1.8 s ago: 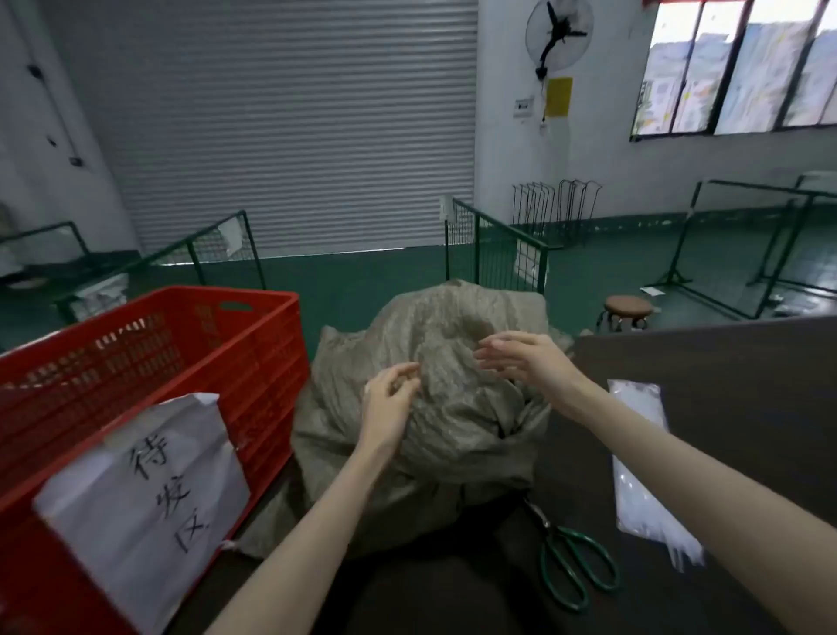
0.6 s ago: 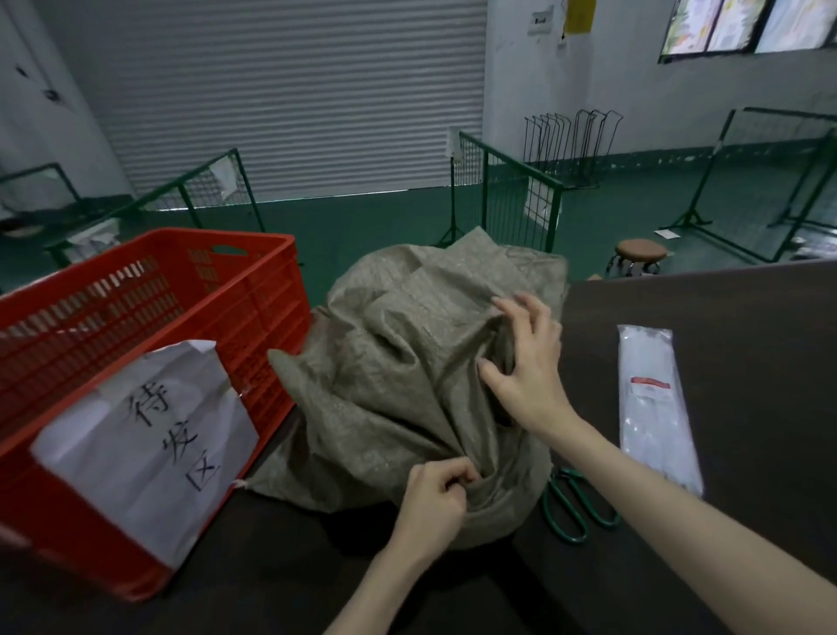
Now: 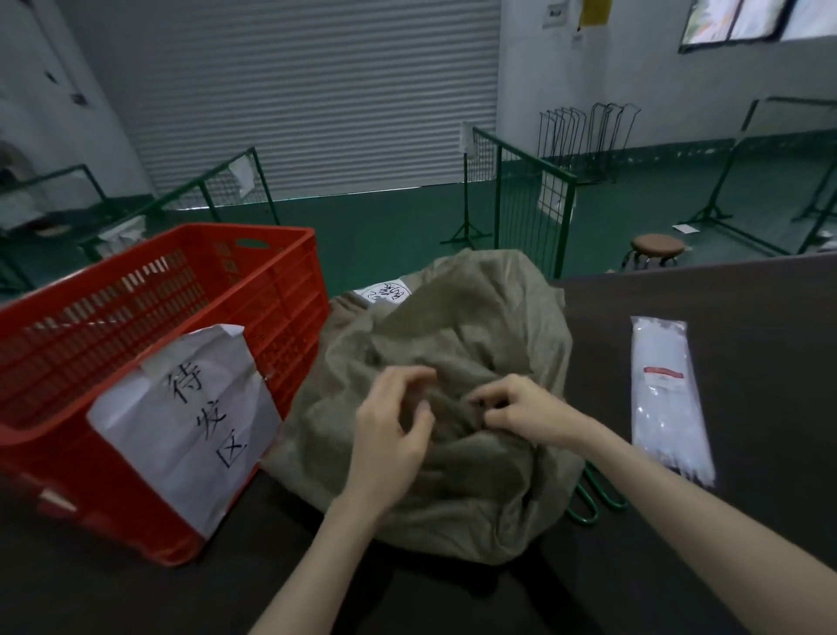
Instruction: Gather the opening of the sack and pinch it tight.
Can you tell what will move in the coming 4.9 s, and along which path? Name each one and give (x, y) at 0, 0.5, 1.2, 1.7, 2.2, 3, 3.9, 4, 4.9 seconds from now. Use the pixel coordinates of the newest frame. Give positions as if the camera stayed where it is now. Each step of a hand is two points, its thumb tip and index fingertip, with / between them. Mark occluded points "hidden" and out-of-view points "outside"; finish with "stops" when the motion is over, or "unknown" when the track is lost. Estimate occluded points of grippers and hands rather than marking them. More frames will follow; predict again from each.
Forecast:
gray-green woven sack: (438, 399) (436, 418) (442, 424) (442, 428) (446, 422) (446, 411) (455, 405) stops
left hand: (424, 401)/(434, 376) (448, 435)/(426, 442) (457, 516)/(457, 523) (437, 433)/(438, 453) (444, 405)/(464, 417) (417, 386)/(474, 406) (459, 411)/(486, 425) (459, 410)/(487, 424) (466, 409)/(485, 411)
right hand: (483, 421)/(452, 407) (474, 475)/(457, 491) (457, 437)/(482, 410) (460, 473)/(465, 462) (455, 487)/(474, 482) (448, 436)/(437, 412) (483, 423)/(498, 390) (474, 424)/(481, 392) (524, 401)/(532, 380)

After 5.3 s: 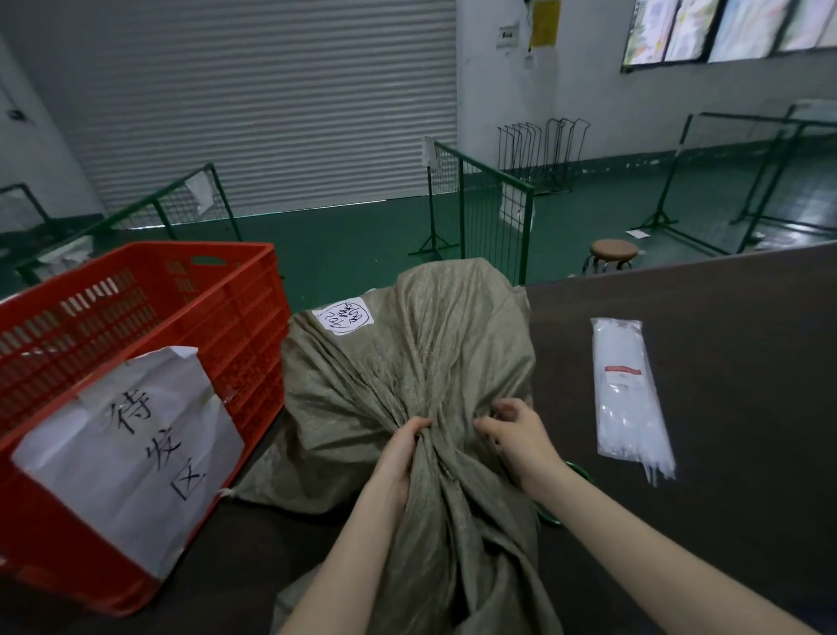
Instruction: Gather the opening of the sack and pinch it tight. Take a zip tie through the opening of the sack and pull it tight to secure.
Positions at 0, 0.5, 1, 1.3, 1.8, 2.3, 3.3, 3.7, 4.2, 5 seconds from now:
left hand: (435, 426)/(459, 431) (454, 405)/(481, 414) (454, 433)/(460, 431) (452, 430)/(461, 433) (451, 420)/(473, 428) (473, 435)/(489, 443) (474, 451)/(467, 436) (475, 449)/(473, 439) (475, 440)/(470, 429) (486, 446)/(482, 450)
right hand: (469, 424)/(487, 406) (460, 447)/(466, 409) (493, 429)/(507, 402) (479, 451)/(481, 440) (469, 457)/(462, 437) (470, 484)/(454, 479) (582, 447)/(578, 446) (640, 467)/(650, 466) (647, 471)/(647, 468) (531, 442)/(527, 441)

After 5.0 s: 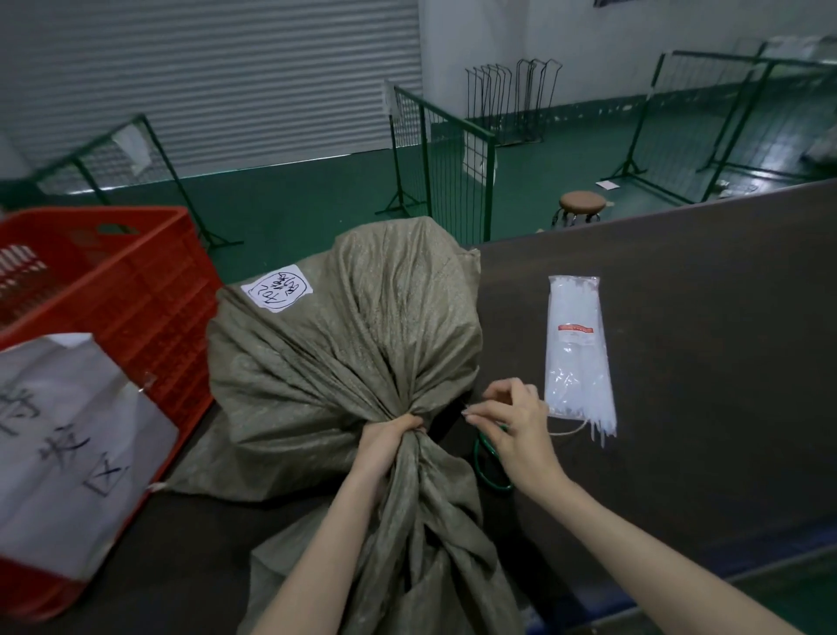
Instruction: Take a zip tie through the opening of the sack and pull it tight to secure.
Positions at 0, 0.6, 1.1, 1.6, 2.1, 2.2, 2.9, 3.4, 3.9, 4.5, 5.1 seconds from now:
white zip tie: (543, 433) (496, 441) (531, 461) (568, 540) (497, 437) (503, 434) (463, 416) (325, 452) (332, 438) (327, 420) (325, 396)
left hand: (425, 421)/(423, 423) (418, 425)/(422, 426) (420, 423)/(422, 427) (417, 422)/(421, 431) (352, 406)/(364, 424) (332, 432)/(369, 428) (345, 448)/(357, 444) (290, 457)/(299, 446) (263, 441)/(276, 433) (282, 396)/(279, 388) (292, 363)/(299, 362)
right hand: (467, 416)/(463, 414) (451, 407)/(429, 385) (483, 441)/(466, 437) (424, 458)/(424, 468) (435, 445)/(422, 457) (431, 444)/(419, 452) (418, 445)/(419, 439) (445, 428)/(437, 440) (480, 404)/(480, 404) (485, 358)/(477, 352) (466, 326)/(465, 352)

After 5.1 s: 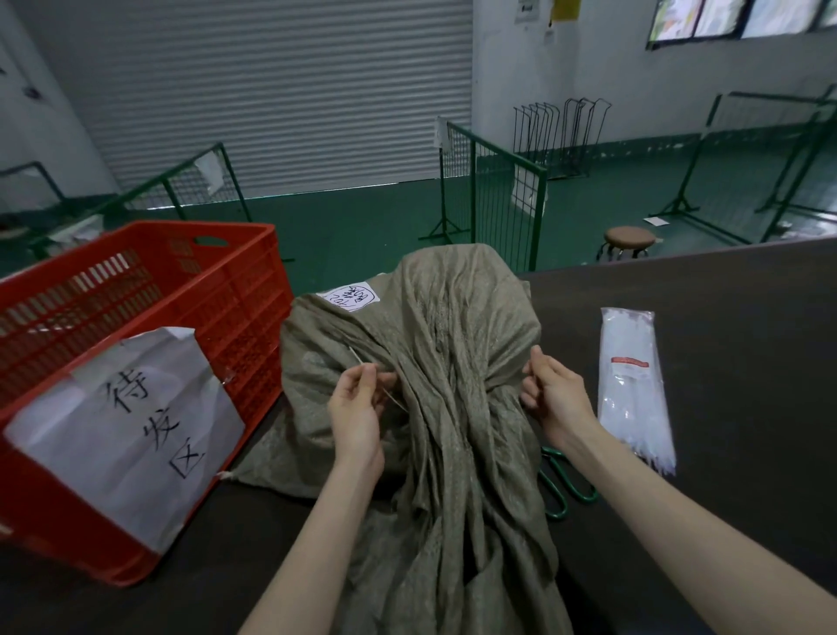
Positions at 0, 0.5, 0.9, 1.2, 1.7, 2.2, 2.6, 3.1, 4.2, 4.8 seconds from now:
gray-green woven sack: (421, 406) (421, 406) (418, 385) (417, 376) stops
white zip tie: (396, 402) (384, 334) (414, 321) (418, 319) (423, 322) (418, 329) (418, 330) (418, 330) (427, 340) (434, 332)
left hand: (369, 368)/(376, 368) (389, 334)/(396, 341) (414, 326)/(423, 334) (416, 328)/(425, 335) (415, 338)/(423, 344) (411, 341)/(420, 350) (413, 340)/(422, 349) (413, 340)/(421, 351) (419, 341)/(417, 342) (429, 336)/(427, 339)
right hand: (532, 348)/(531, 372) (512, 329)/(497, 339) (494, 281)/(479, 295) (456, 283)/(448, 296) (437, 309)/(428, 319) (430, 319)/(436, 323) (427, 322)/(432, 325) (427, 321)/(432, 325) (417, 308)/(434, 328) (432, 301)/(444, 321)

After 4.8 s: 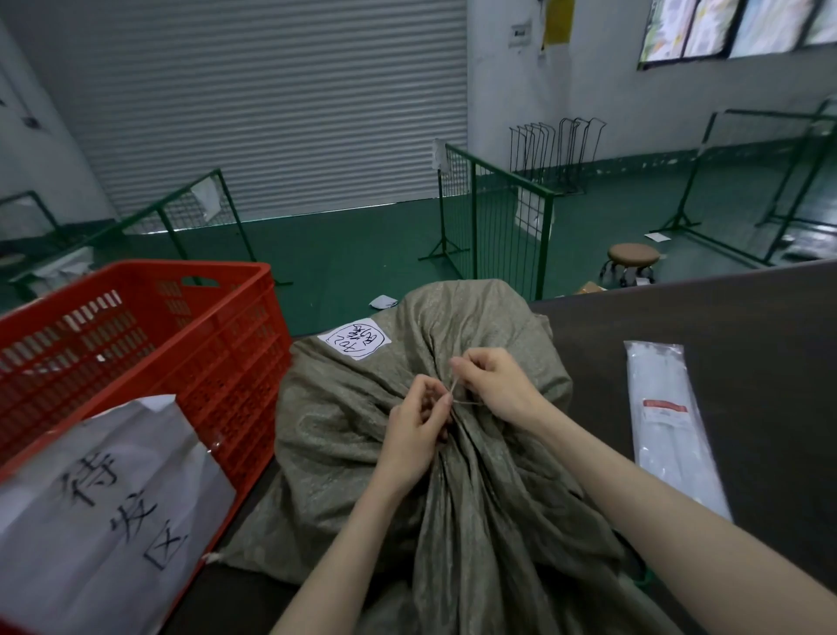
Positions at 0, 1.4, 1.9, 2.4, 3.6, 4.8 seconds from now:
gray-green woven sack: (429, 439) (434, 455) (433, 458) (435, 459) (421, 475) (428, 474)
white zip tie: (455, 394) (471, 383) (466, 390) (392, 415) (404, 453) (407, 468)
green-handled scissors: (645, 576) (645, 576) (645, 576) (645, 576) (645, 576) (587, 553)
left hand: (448, 397)/(447, 402) (469, 427)/(457, 429) (463, 435)/(458, 435) (442, 413)/(461, 425) (386, 458)/(415, 453) (385, 488)/(411, 483)
right hand: (451, 356)/(467, 382) (506, 256)/(501, 289) (491, 245)/(491, 285) (494, 280)/(500, 324) (429, 524)/(430, 491) (598, 573)/(613, 545)

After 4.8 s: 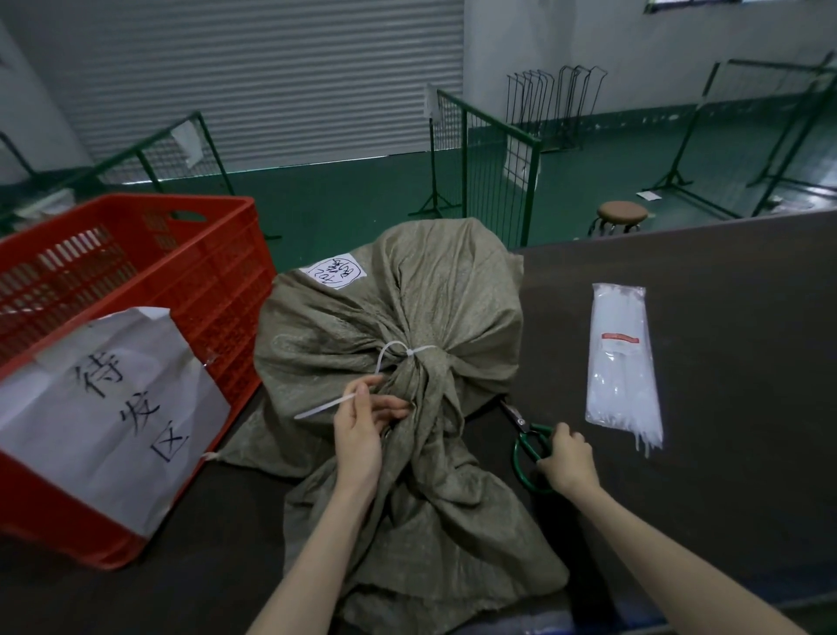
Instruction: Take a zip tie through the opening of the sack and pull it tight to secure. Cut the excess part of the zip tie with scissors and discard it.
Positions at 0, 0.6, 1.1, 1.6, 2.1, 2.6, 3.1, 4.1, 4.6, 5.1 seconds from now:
white zip tie: (378, 369) (358, 351) (376, 303) (378, 296) (374, 302) (363, 305) (332, 293) (451, 379) (460, 385) (485, 382)
green-handled scissors: (531, 443) (540, 442) (533, 374) (479, 348) (453, 357) (440, 356) (442, 362) (559, 458) (565, 472) (565, 472)
left hand: (358, 385)/(381, 381) (337, 351)/(363, 345) (356, 292)/(383, 295) (354, 273)/(378, 286) (351, 280)/(376, 292) (342, 290)/(369, 303) (321, 281)/(353, 295) (449, 371)/(476, 385) (455, 374)/(481, 390) (492, 378)/(514, 395)
right hand: (543, 465)/(557, 444) (535, 458)/(542, 460) (508, 399)/(516, 357) (452, 375)/(479, 334) (449, 369)/(465, 332) (438, 364)/(449, 324) (444, 359)/(456, 334) (563, 472)/(570, 449) (563, 434)/(567, 428) (544, 432)/(541, 435)

